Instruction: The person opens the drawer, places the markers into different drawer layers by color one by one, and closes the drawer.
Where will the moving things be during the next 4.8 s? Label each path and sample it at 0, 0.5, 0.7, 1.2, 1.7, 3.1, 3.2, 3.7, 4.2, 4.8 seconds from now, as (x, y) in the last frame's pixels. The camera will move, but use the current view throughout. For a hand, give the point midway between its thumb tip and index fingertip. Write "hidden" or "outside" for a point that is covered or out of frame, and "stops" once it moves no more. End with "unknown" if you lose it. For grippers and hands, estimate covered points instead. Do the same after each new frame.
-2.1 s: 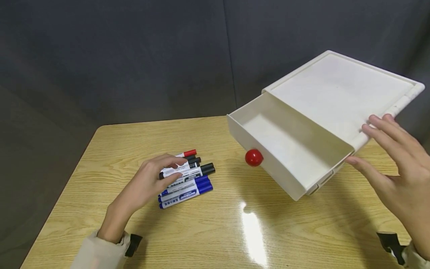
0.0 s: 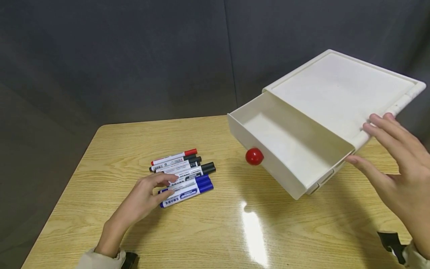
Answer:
blue-capped marker with bold blue label: (187, 197) (187, 197) (187, 197) (187, 197) (188, 196) (190, 199) (190, 200) (192, 198) (194, 193) (195, 188)
left hand: (179, 183) (180, 186) (181, 188) (180, 192) (178, 197) (179, 199) (180, 198) (181, 195) (182, 191) (183, 186)

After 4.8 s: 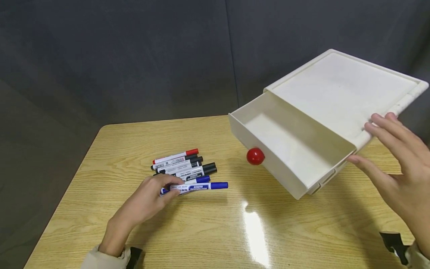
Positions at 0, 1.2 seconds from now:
blue-capped marker with bold blue label: (196, 188) (198, 178)
left hand: (185, 185) (184, 175)

